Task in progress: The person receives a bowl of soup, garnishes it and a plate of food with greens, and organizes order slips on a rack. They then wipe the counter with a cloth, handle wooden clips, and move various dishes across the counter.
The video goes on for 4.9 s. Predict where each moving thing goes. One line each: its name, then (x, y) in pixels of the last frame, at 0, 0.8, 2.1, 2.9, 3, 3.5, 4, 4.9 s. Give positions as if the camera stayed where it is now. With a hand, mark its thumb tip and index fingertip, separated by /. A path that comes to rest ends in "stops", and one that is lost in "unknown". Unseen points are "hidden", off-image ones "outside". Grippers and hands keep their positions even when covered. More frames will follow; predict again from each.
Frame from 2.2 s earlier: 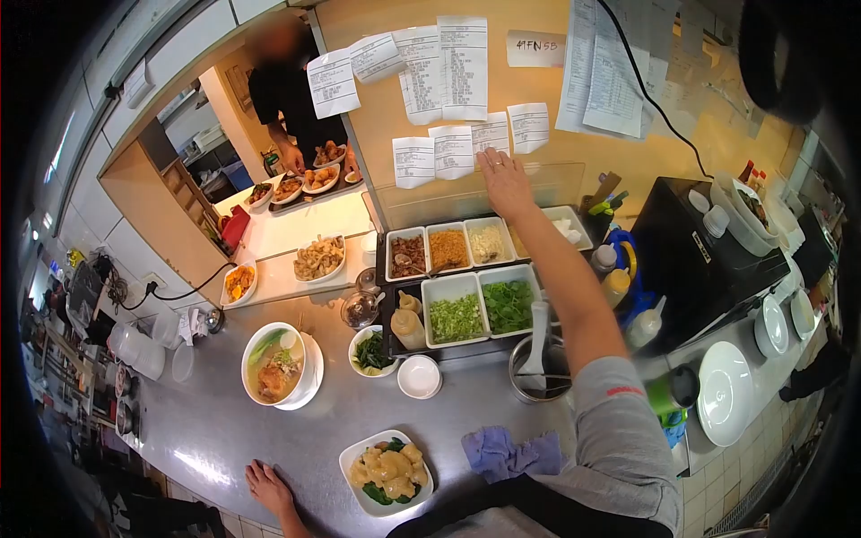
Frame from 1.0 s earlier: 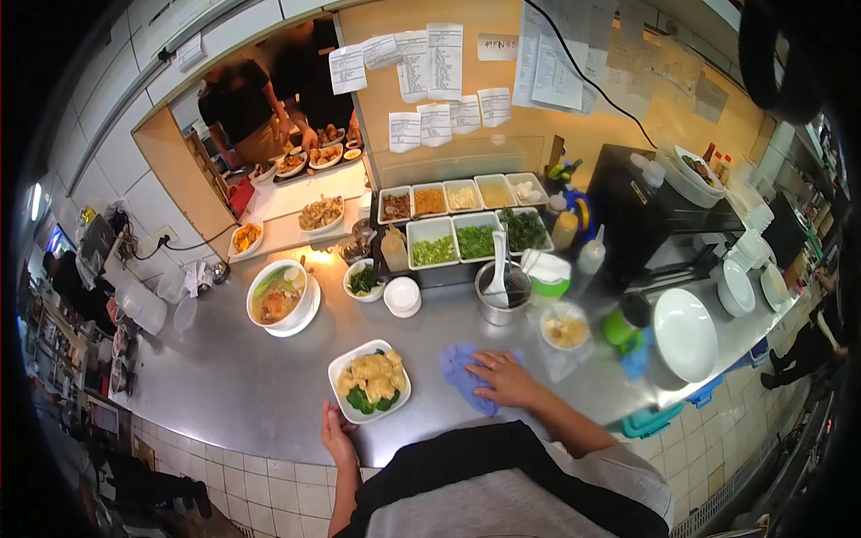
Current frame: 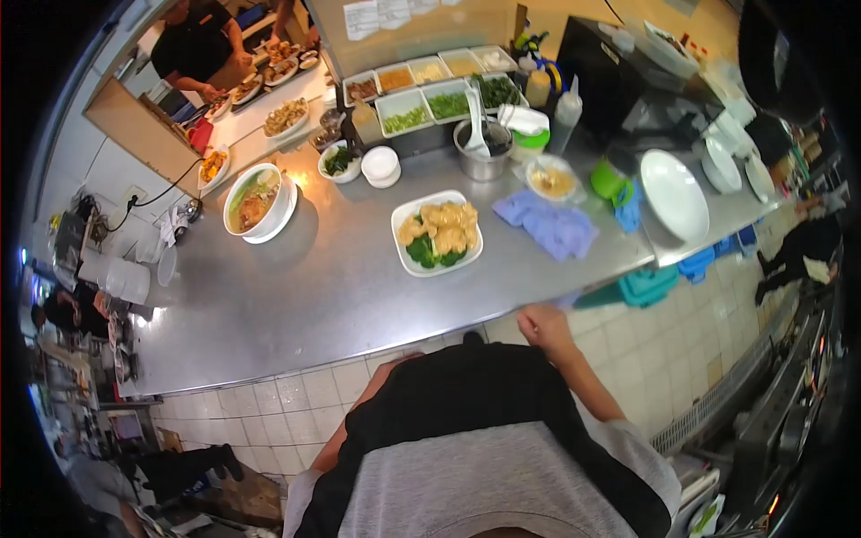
wooden clothespin: hidden hidden hidden (411, 373) (410, 374) (399, 400) (393, 335) (440, 183)
left hand: (408, 360)/(413, 347) (381, 379)/(376, 370) (371, 373)/(375, 374) (377, 373)/(383, 366) (378, 373)/(383, 368) (381, 378)/(381, 365) (385, 383)/(388, 370) (274, 323)/(262, 318)
right hand: (521, 315)/(527, 315) (445, 374)/(442, 366) (402, 391)/(400, 387) (405, 389)/(403, 381) (402, 390)/(400, 382) (407, 413)/(409, 411) (405, 336)/(403, 323) (365, 137)/(376, 111)

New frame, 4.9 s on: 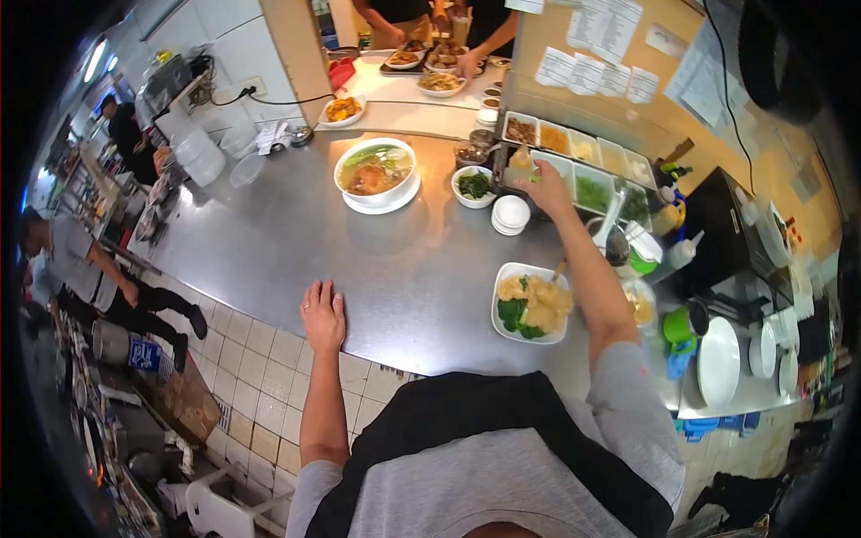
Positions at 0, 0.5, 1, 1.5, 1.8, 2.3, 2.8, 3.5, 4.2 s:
squeeze bottle of tan sauce: (521, 167) (570, 164) (607, 315) (585, 307) (576, 325) (368, 360) outside hidden hidden
left hand: (338, 296)/(327, 283) (339, 297)/(328, 284) (342, 301)/(328, 284) (341, 303)/(328, 286) (342, 303)/(330, 287) (384, 385)/(365, 355) (251, 537)/(244, 537) outside outside
right hand: (517, 183)/(536, 165) (571, 158)/(589, 143) (605, 326)/(609, 288) (591, 311)/(587, 291) (588, 338)/(596, 306) (397, 348)/(392, 304) (315, 455)/(282, 428) (360, 363)/(342, 334) (351, 355)/(339, 336)

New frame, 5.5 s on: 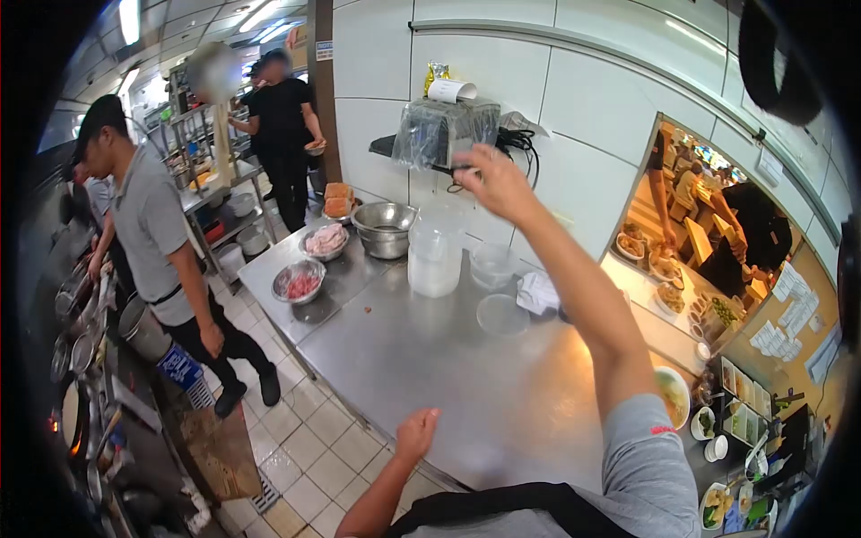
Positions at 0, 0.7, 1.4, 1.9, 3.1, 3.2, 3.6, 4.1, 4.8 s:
printed paper order slip: (452, 91) (390, 266) (438, 289) (445, 290) (529, 127) (529, 124) (522, 121) (527, 123) (508, 114)
left hand: (434, 414)/(434, 414) (371, 325)/(405, 309) (416, 279)/(417, 266) (425, 291)/(425, 272) (454, 336)/(452, 322) (452, 334)/(450, 322) (453, 335)/(453, 324) (455, 335)/(455, 325) (457, 337)/(459, 328)
right hand: (461, 179)/(460, 159) (404, 271)/(411, 266) (463, 304)/(448, 271) (469, 292)/(466, 290) (553, 133)/(549, 126) (551, 135)/(548, 129) (537, 141)/(539, 135) (543, 136)/(544, 127) (516, 130)/(517, 124)

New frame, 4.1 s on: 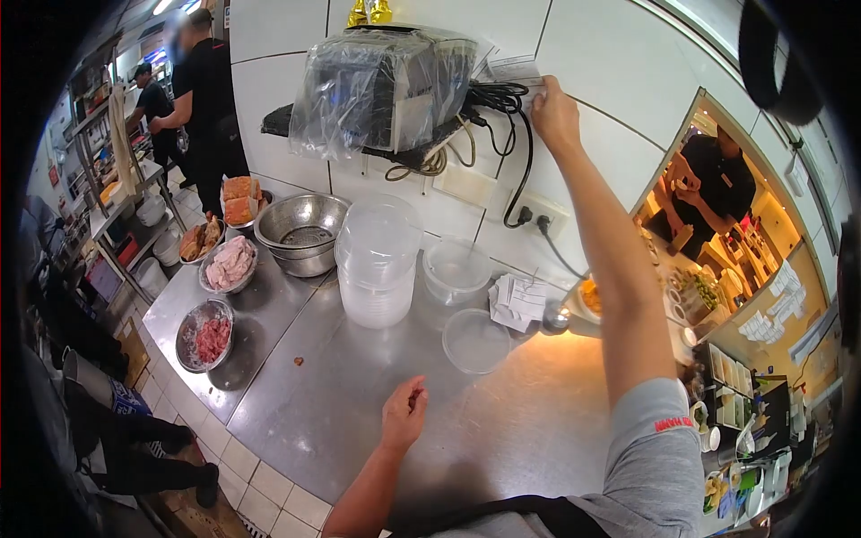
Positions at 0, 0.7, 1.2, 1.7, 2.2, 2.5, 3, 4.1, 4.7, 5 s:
printed paper order slip: (514, 73) (485, 59) (511, 75) stops
left hand: (425, 393)/(421, 379) (427, 395)/(427, 381) (422, 399)/(421, 388) (497, 511)/(492, 499) (534, 517)/(524, 506) (533, 521)/(524, 509) (539, 530)/(533, 522) (534, 526)/(533, 518) (542, 533)/(538, 527) (539, 533)/(535, 526)
right hand: (539, 94)/(539, 82) (498, 83)/(499, 75) (575, 491)/(571, 477) (676, 497)/(680, 486) (681, 491)/(687, 481) (680, 491)/(686, 481) (680, 488)/(684, 478) (679, 483)/(685, 468) stops

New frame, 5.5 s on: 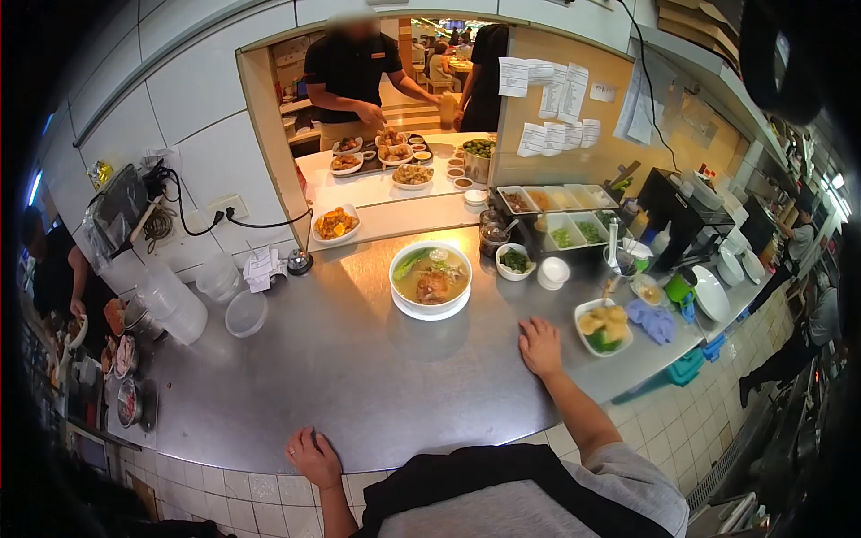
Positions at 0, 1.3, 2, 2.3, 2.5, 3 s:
white square plate of stir-fry with broccoli: hidden (192, 364) (192, 364) (193, 362) (212, 361) (234, 360)
left hand: (318, 438)/(305, 429) (433, 431)/(418, 424) (201, 392)/(197, 394) (191, 384)/(185, 385) (192, 390)/(187, 393) (173, 403)/(177, 400)
right hand: (523, 339)/(525, 323) (544, 389)/(534, 378) (524, 377)/(516, 364) (443, 373)/(433, 367) (348, 363)/(341, 358) (254, 347)/(255, 345)

